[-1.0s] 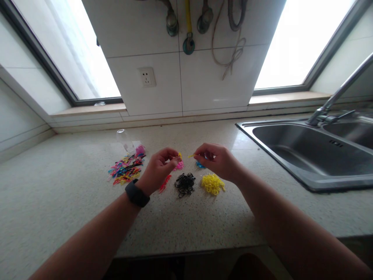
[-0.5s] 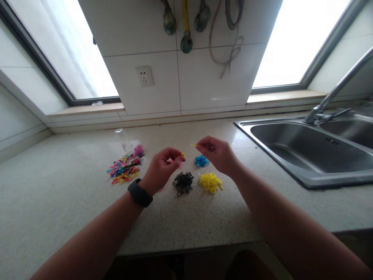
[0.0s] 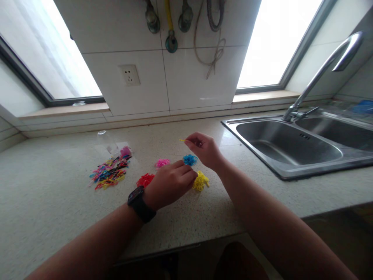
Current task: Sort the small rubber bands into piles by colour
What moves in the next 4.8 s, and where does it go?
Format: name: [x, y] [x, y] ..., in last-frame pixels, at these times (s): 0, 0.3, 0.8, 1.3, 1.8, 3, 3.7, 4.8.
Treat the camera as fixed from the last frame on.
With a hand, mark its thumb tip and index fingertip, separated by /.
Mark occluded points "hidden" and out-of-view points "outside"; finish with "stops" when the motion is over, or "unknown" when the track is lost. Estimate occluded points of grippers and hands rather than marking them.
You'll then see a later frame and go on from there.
yellow rubber band: [182, 141] [182, 141] [181, 141] [179, 143] [179, 145] [192, 172] hidden hidden
left hand: [193, 178]/[193, 179] [187, 178]/[189, 179] [186, 177]/[188, 177] [170, 169]/[171, 168] [147, 154]/[151, 153] [146, 154]/[148, 154] [109, 146]/[111, 145] [122, 163]/[124, 163]
right hand: [185, 142]/[186, 143] [185, 142]/[186, 143] [184, 143]/[185, 145] [182, 145]/[183, 147] [180, 147]/[181, 150] [195, 171]/[194, 173] [190, 155]/[194, 161] [189, 153]/[195, 159]

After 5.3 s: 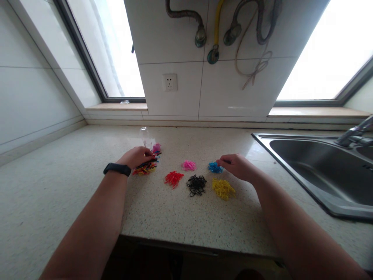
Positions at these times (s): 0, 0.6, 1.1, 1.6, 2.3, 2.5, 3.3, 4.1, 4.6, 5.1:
red rubber band: hidden hidden hidden hidden [174, 148] [174, 148] [173, 154] [174, 172] hidden hidden
left hand: [154, 158]/[153, 159] [154, 156]/[152, 158] [154, 155]/[151, 156] [156, 153]/[152, 154] [175, 150]/[173, 154] [174, 149]/[172, 154] [172, 157]/[169, 158] [172, 173]/[173, 173] [172, 171]/[173, 171] [163, 150]/[163, 152]

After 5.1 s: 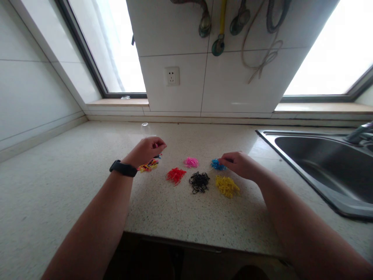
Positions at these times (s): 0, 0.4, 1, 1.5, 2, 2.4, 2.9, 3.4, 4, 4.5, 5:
red rubber band: hidden hidden hidden hidden hidden hidden [170, 149] [211, 145] [210, 144] [208, 146] [207, 149]
left hand: [165, 147]/[165, 148] [159, 142]/[158, 144] [154, 139]/[154, 141] [150, 137]/[151, 140] [147, 135]/[148, 138] [147, 135]/[148, 137] [148, 135]/[150, 138] [151, 137]/[152, 140] stops
right hand: [219, 161]/[225, 168] [219, 161]/[226, 168] [219, 159]/[220, 163] [218, 153]/[215, 155] [171, 161]/[166, 157] [166, 162]/[163, 159] [178, 156]/[172, 152] [211, 150]/[214, 150] stops

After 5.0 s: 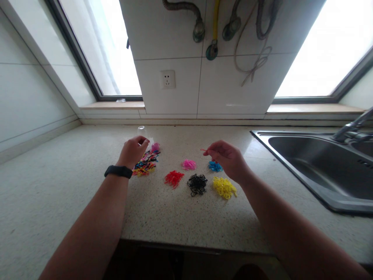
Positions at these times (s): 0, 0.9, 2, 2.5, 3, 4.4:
left hand: [149, 141]/[148, 143] [149, 141]/[149, 143] [150, 141]/[150, 144] [148, 141]/[149, 144] [149, 146]/[148, 149] [146, 159]/[147, 159]
right hand: [208, 152]/[209, 151] [204, 156]/[203, 157] [176, 200]/[168, 188] [188, 180]/[182, 175] [208, 155]/[204, 156] [209, 154]/[207, 156]

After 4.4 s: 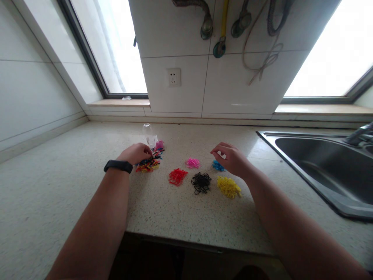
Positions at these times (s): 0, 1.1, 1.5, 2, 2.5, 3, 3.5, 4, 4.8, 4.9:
black rubber band: hidden [174, 149] [187, 150] [192, 152] [195, 157] hidden hidden hidden hidden hidden
left hand: [150, 156]/[151, 157] [170, 150]/[170, 151] [184, 152]/[184, 153] [187, 153]/[188, 157] [190, 159]/[190, 162] [194, 178]/[192, 178] [195, 180]/[192, 180] [183, 154]/[179, 161] [145, 128]/[152, 139] [145, 128]/[152, 140]
right hand: [214, 153]/[211, 155] [213, 154]/[210, 156] [213, 154]/[210, 156] [212, 155]/[210, 156] [212, 155]/[209, 157] [211, 155]/[209, 157] [211, 156]/[209, 157] [211, 156]/[208, 157] [180, 157]/[176, 153] [174, 156]/[170, 152]

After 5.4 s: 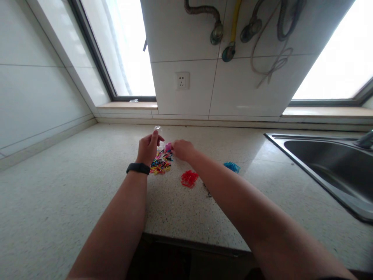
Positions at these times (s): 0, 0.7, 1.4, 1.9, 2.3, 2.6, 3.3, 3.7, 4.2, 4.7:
blue rubber band: hidden hidden [175, 149] [225, 147] [238, 154] [241, 155] [240, 153] [238, 159] hidden hidden
left hand: [157, 131]/[164, 141] [157, 131]/[164, 142] [160, 133]/[165, 143] [165, 136]/[168, 146] [167, 137]/[170, 146] [170, 139]/[170, 147] stops
right hand: [172, 151]/[172, 150] [171, 151]/[172, 149] [176, 149]/[177, 150] [225, 147]/[226, 149] [239, 154]/[238, 155] [242, 154]/[242, 155] [242, 154]/[244, 154] [239, 159]/[241, 159] [242, 165]/[242, 166] [240, 165]/[239, 166]

